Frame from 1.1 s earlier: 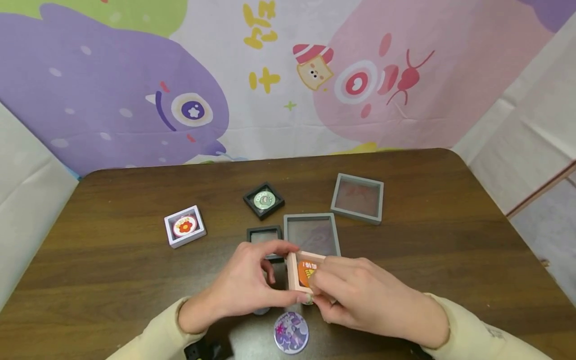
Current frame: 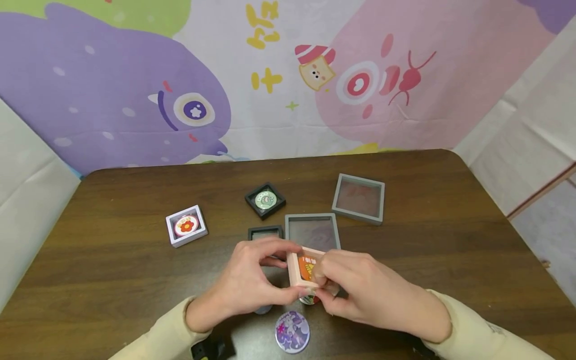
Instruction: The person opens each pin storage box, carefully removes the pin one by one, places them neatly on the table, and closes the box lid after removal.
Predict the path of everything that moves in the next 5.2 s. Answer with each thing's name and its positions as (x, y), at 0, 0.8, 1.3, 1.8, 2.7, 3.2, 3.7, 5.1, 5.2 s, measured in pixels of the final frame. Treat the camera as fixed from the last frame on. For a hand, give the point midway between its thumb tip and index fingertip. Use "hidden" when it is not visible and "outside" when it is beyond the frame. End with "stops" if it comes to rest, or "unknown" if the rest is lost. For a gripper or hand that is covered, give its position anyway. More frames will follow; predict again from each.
pink square pin box: (308, 269) (317, 279) (317, 280) (319, 287) (318, 275) (314, 265) (311, 250) (300, 244) (290, 239)
orange thumbs-up pin: (310, 269) (315, 277) (316, 279) (320, 284) (318, 275) (311, 266) (310, 256) (330, 246) (334, 249)
left hand: (301, 266) (303, 273) (303, 271) (306, 277) (302, 264) (294, 256) (296, 258) (286, 241) (281, 245)
right hand: (316, 284) (319, 289) (314, 284) (313, 286) (322, 239) (318, 245) (337, 235) (328, 255) (332, 259)

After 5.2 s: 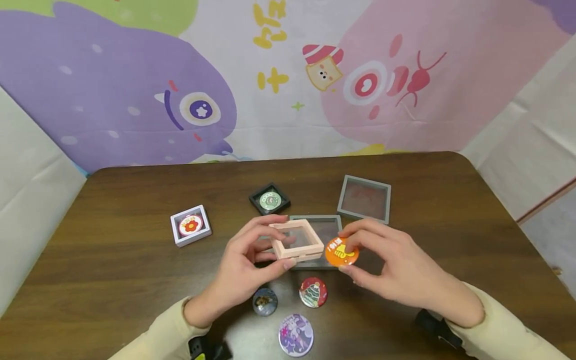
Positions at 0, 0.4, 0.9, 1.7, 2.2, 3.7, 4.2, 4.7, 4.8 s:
pink square pin box: (296, 241) (262, 254) (231, 260) (227, 265) (220, 261) stops
orange thumbs-up pin: (341, 252) (347, 289) (353, 292) (354, 292) (354, 292) (351, 296) stops
lavender square pin box: (191, 226) (191, 226) (191, 226) (191, 226) (191, 226) (297, 256) stops
white pin with red flower: (191, 226) (191, 226) (191, 226) (191, 226) (191, 226) (297, 255) stops
left hand: (286, 247) (253, 262) (227, 265) (216, 251) (189, 227) (288, 250) (290, 256) stops
right hand: (338, 262) (346, 293) (352, 297) (348, 291) (345, 286) (301, 264) (307, 268) stops

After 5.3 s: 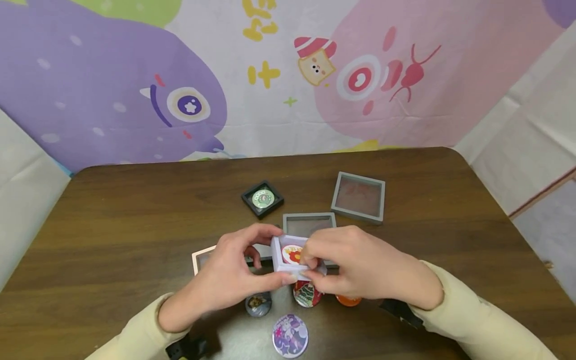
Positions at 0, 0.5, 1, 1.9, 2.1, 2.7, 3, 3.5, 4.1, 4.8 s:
lavender square pin box: (296, 257) (298, 260) (295, 258) (302, 266) (300, 268) (292, 246) (292, 246) (295, 245) (272, 226) (223, 214)
white pin with red flower: (295, 255) (297, 258) (295, 256) (303, 266) (301, 267) (288, 244) (291, 244) (295, 245) (319, 247) (372, 256)
left hand: (285, 251) (288, 255) (288, 257) (292, 260) (289, 248) (276, 229) (275, 230) (274, 230) (253, 219) (213, 208)
right hand: (309, 265) (311, 267) (309, 269) (308, 247) (307, 243) (290, 250) (286, 251) (286, 248) (306, 244) (355, 252)

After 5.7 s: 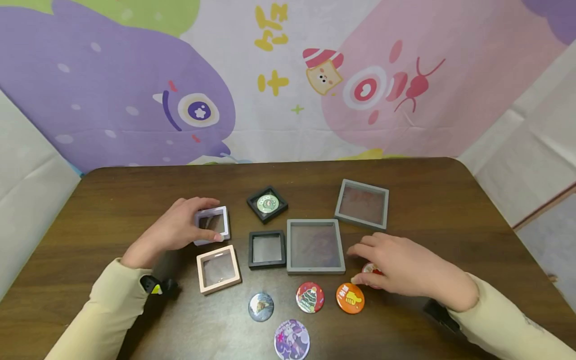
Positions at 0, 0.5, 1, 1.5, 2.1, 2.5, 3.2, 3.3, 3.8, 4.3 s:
black square pin box: (267, 204) (267, 204) (268, 204) (282, 200) (321, 234) (322, 235) (324, 238) (324, 238) (319, 229) (325, 258)
light green cartoon pin: (267, 204) (267, 204) (268, 204) (283, 199) (319, 232) (320, 233) (323, 236) (324, 236) (319, 228) (324, 257)
left hand: (221, 220) (225, 214) (262, 205) (276, 197) (308, 219) (308, 223) (311, 228) (311, 228) (313, 229) (306, 218)
right hand: (345, 264) (330, 239) (331, 227) (345, 206) (321, 244) (321, 244) (323, 246) (324, 245) (307, 231) (326, 263)

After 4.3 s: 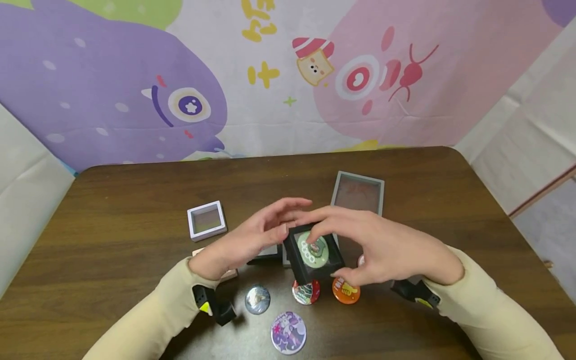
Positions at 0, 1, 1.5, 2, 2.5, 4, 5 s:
black square pin box: (313, 251) (317, 230) (317, 231) (320, 232) (321, 236) (312, 212) (299, 200)
light green cartoon pin: (312, 250) (315, 228) (315, 229) (318, 230) (319, 233) (308, 218) (322, 228)
left hand: (298, 211) (308, 228) (308, 228) (311, 228) (311, 223) (302, 217) (293, 203)
right hand: (318, 256) (315, 244) (324, 245) (328, 242) (326, 234) (316, 218) (319, 237)

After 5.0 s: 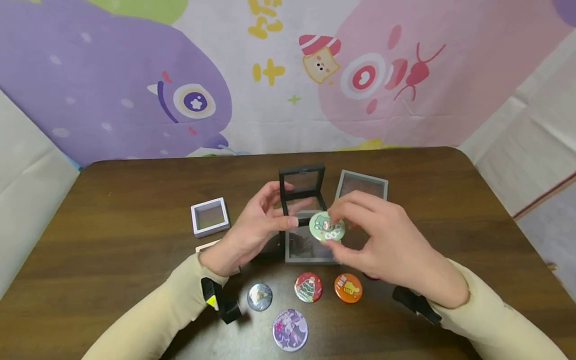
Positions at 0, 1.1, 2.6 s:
black square pin box: (303, 198) (302, 197) (309, 213)
light green cartoon pin: (327, 227) (332, 326) (332, 326)
right hand: (323, 236) (322, 225) (319, 214)

